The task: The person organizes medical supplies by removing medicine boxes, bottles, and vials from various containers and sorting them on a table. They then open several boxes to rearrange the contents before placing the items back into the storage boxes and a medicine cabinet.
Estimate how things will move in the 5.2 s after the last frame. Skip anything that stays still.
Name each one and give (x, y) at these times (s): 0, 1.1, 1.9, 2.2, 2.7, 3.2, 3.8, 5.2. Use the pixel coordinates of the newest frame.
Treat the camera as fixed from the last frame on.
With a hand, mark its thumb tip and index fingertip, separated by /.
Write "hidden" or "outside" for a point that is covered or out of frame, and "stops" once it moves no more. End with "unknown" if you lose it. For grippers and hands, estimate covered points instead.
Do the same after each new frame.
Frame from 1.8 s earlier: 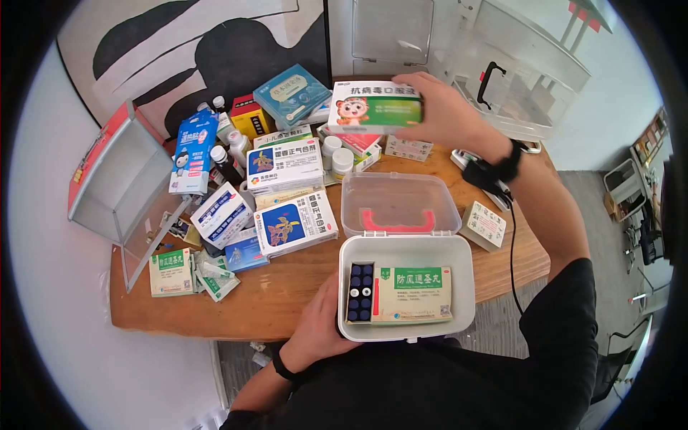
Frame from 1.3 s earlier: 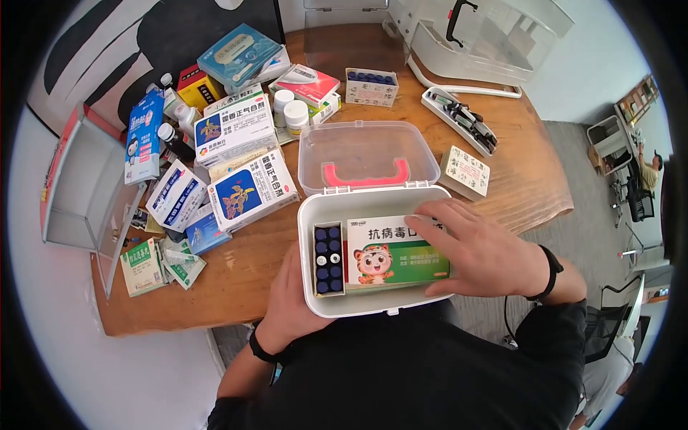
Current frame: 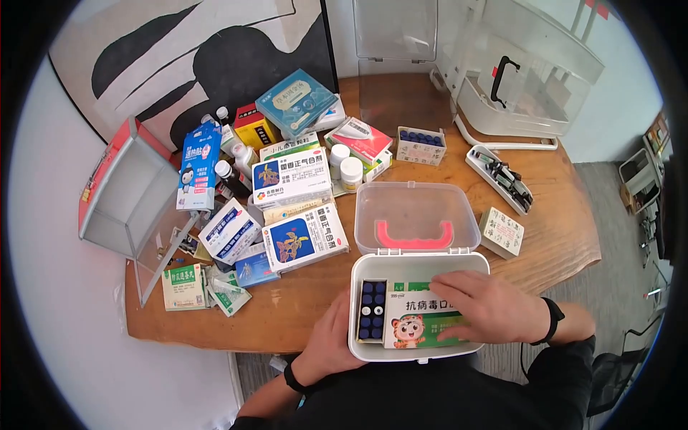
white insert tray: (499, 180) (499, 180) (494, 174) (494, 185) (473, 184) (489, 184) (499, 175) (417, 279)
right hand: (443, 340)/(436, 285) (477, 295)/(477, 259) (509, 205)/(518, 180) (515, 210)/(518, 182) (495, 208)/(494, 169) (509, 207)/(510, 175) (525, 210)/(528, 166) (456, 303)/(449, 255)

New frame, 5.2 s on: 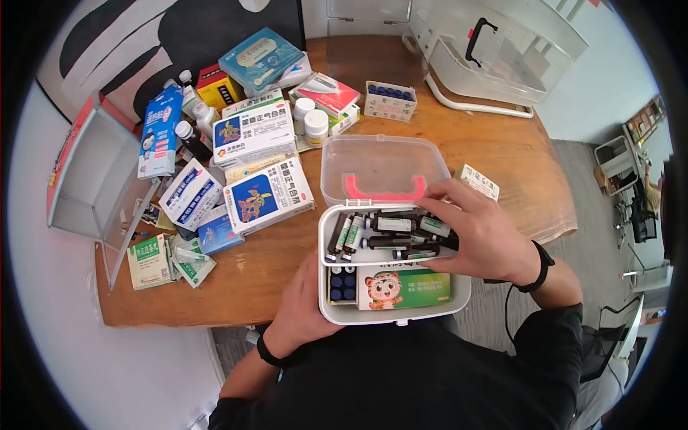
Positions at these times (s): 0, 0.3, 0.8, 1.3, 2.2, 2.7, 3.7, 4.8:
white insert tray: (389, 234) (399, 235) (402, 228) (408, 221) stops
cream vial carton with plant print: (478, 183) (478, 183) (478, 183) (478, 183) (478, 183) (489, 185) (409, 118) (425, 103)
dark vial with blue cap: hidden hidden hidden (458, 227) (461, 248) (400, 168) (369, 132) (388, 100)
left hand: (363, 307)/(337, 250) (364, 308)/(341, 250) (365, 304)/(338, 251) (337, 319)/(290, 248) (422, 279)/(454, 254) (374, 185)/(387, 144) (366, 155)/(358, 116) (381, 219)/(387, 196)
right hand: (433, 260)/(423, 205) (444, 263)/(442, 191) (448, 254)/(450, 190) (467, 242)/(473, 218) (506, 227)/(522, 190) (494, 199)/(494, 167) (419, 144)/(403, 81) (436, 115)/(428, 70)

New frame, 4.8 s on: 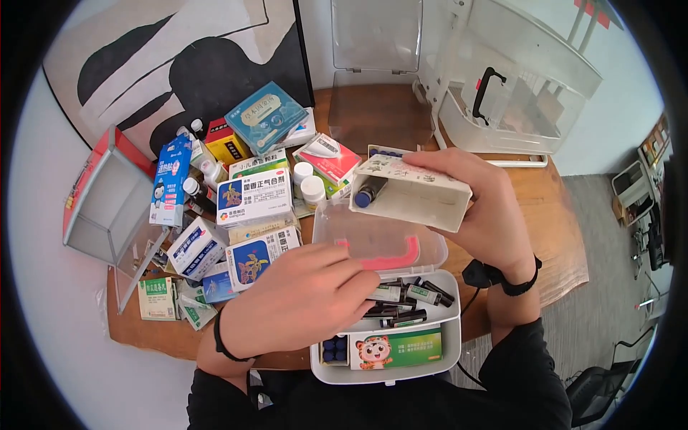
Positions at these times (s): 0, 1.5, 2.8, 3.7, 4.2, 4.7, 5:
cream vial carton with plant print: (411, 191) (403, 201) (385, 221) (390, 211) (375, 238) (391, 214) (391, 215)
dark vial with blue cap: (369, 192) (359, 201) (338, 230) (347, 216) (345, 219) (343, 222) (343, 225)
dark vial with blue cap: hidden (380, 202) (359, 231) (365, 218) (364, 221) stops
dark vial with blue cap: hidden hidden hidden (373, 315) (376, 271) (404, 228) (404, 230)
left hand: (358, 306)/(363, 288) (354, 325)/(370, 292) (357, 294)/(361, 270) (353, 334)/(366, 315) (371, 292)/(383, 274) (356, 300)/(370, 280) (357, 301)/(370, 282)
right hand: (421, 205)/(412, 157) (418, 208)/(409, 164) (406, 230)/(383, 189) (403, 230)/(394, 180) (413, 249)/(372, 210) (400, 231)/(394, 180) (401, 232)/(393, 180)

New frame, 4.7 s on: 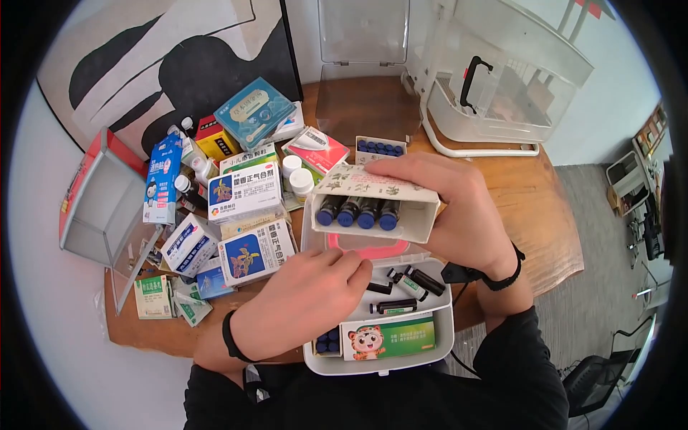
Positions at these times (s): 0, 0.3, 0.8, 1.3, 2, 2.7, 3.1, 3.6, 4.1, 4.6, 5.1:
cream vial carton with plant print: (375, 201) (376, 203) (367, 210) (356, 227) (365, 216) (368, 213) (366, 207) (370, 213) (381, 201) (375, 208) (370, 227)
dark vial with blue cap: (328, 211) (328, 214) (325, 221) (313, 250) (321, 230) (323, 226) (324, 227) (325, 229) (333, 214) (329, 223) (330, 223)
dark vial with blue cap: (348, 213) (348, 215) (344, 221) (331, 251) (340, 231) (343, 224) (344, 219) (346, 224) (355, 209) (351, 220) (351, 221)
dark vial with blue cap: (368, 214) (368, 216) (362, 222) (349, 249) (359, 231) (363, 225) (362, 219) (365, 225) (375, 209) (370, 220) (359, 249)
dark vial with blue cap: (389, 215) (389, 217) (379, 223) (370, 250) (380, 231) (383, 226) (382, 220) (385, 224) (397, 210) (391, 220) (382, 247)
dark vial with blue cap: hidden hidden (386, 307) (388, 254) (400, 237) (404, 231) (403, 224) (406, 229) (417, 215) (411, 224) (402, 249)
dark vial with blue cap: hidden hidden hidden hidden hidden (313, 271) (317, 235) (322, 218) (336, 199) (332, 209) (331, 208)
dark vial with blue cap: hidden hidden hidden hidden hidden (327, 299) (327, 299) (327, 299) (337, 306) (349, 313) (334, 250)
left hand: (345, 290)/(359, 269) (347, 291)/(359, 271) (357, 329)/(368, 303) (368, 287)/(374, 263) (357, 317)/(369, 300) (291, 302)/(280, 273) (294, 260)/(298, 241) (304, 255)/(304, 227) (329, 313)/(341, 302) (331, 329)/(339, 314) (323, 269)/(327, 245)
right hand: (385, 218)/(377, 168) (387, 220)/(376, 168) (384, 228)/(368, 180) (391, 239)/(353, 199) (387, 223)/(364, 182) (398, 222)/(368, 179) (391, 221)/(369, 177) (396, 223)/(366, 182) (391, 217)/(380, 168) (398, 217)/(376, 173) (393, 244)/(359, 199)

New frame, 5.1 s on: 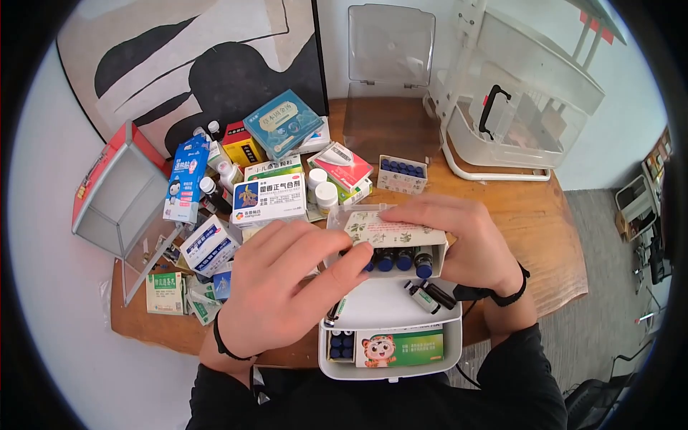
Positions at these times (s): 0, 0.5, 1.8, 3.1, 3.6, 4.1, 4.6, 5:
cream vial carton with plant print: (396, 241) (406, 222) hidden (424, 227) (427, 230) (433, 221) (432, 223) (441, 237)
dark vial with blue cap: (359, 235) (360, 234) hidden hidden (386, 245) (390, 236) (421, 199) (442, 172)
dark vial with blue cap: (379, 234) (380, 236) hidden hidden (402, 244) (407, 237) (438, 203) (458, 179)
dark vial with blue cap: (385, 260) (399, 233) hidden hidden (418, 244) (424, 236) (454, 206) (475, 184)
dark vial with blue cap: (405, 259) (419, 233) hidden hidden (436, 243) (441, 236) (471, 210) (491, 190)
dark vial with blue cap: (424, 262) (437, 238) hidden (450, 245) (457, 245) (463, 239) (450, 252) (446, 255)
dark vial with blue cap: (361, 221) (361, 220) hidden hidden (383, 228) (389, 218) (425, 183) (449, 158)
dark vial with blue cap: (367, 259) (380, 221) hidden hidden (401, 228) (406, 218) (442, 186) (466, 163)
dark vial with blue cap: (335, 310) hidden (365, 262) hidden (431, 230) (437, 222) (470, 194) (492, 174)
dark vial with blue cap: (423, 298) (423, 298) (423, 298) (426, 255) (435, 224) (441, 217) (471, 192) (492, 173)
dark vial with blue cap: (439, 295) (439, 295) (439, 295) (439, 295) (439, 295) (458, 316) (461, 249) (480, 247)
left hand: (352, 276)/(362, 254) (347, 320)/(330, 306) (372, 283)/(372, 258) (407, 288)/(437, 260) (432, 353)/(474, 321) (434, 324)/(451, 305) (429, 282)/(460, 254) (451, 283)/(470, 261)
right hand: (414, 257)/(389, 214) (421, 235)/(406, 192) unknown

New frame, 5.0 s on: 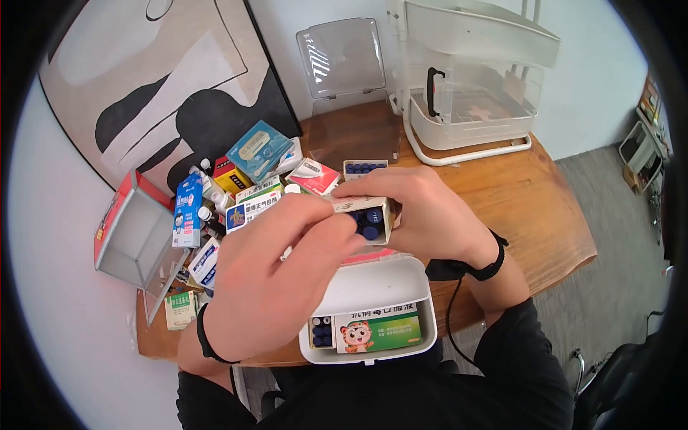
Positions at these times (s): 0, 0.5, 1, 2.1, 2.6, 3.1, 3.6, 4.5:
green and white medicine box with cartoon tiger: (377, 330) (377, 330) (377, 330) (377, 330) (378, 328) (388, 343) (391, 335) (391, 335)
white storage box with clear lid and pink handle: (365, 303) (365, 303) (365, 303) (365, 303) (365, 305) (379, 314) (389, 309) (389, 309)
white insert tray: (368, 284) (368, 284) (368, 284) (368, 284) (362, 286) (382, 296) (405, 283) (405, 283)
cream vial carton with plant print: (362, 217) (411, 134) (443, 185) (419, 167) stops
dark vial with blue cap: (351, 163) (371, 133) hidden hidden hidden hidden hidden hidden
dark vial with blue cap: (368, 164) (389, 136) hidden hidden hidden hidden hidden hidden
dark vial with blue cap: (386, 165) (407, 138) hidden hidden hidden hidden hidden hidden
dark vial with blue cap: (404, 166) (426, 141) hidden hidden hidden hidden hidden hidden
dark vial with blue cap: (371, 232) (446, 145) hidden hidden hidden hidden hidden hidden
dark vial with blue cap: (354, 149) (377, 120) hidden hidden hidden hidden hidden hidden
dark vial with blue cap: (373, 149) (398, 121) hidden hidden hidden hidden hidden hidden
dark vial with blue cap: (394, 150) (417, 124) hidden hidden hidden hidden hidden hidden
dark vial with blue cap: (414, 151) (436, 126) hidden hidden hidden hidden hidden hidden
dark vial with blue cap: (373, 216) (454, 130) hidden hidden hidden hidden hidden hidden
left hand: (348, 250)/(345, 226) (262, 304)/(254, 299) (275, 318)/(267, 314) (302, 357)/(287, 311) (332, 363)/(305, 296) (331, 365)/(317, 299) (282, 341)/(270, 317) (210, 278)/(187, 246)
right hand: (370, 232)/(345, 192) (410, 163)/(405, 128) (440, 198)/(444, 188) (409, 209)/(420, 218) (396, 236)/(397, 236) (428, 255)/(426, 248) (468, 244)/(457, 254) (470, 274)/(470, 256)

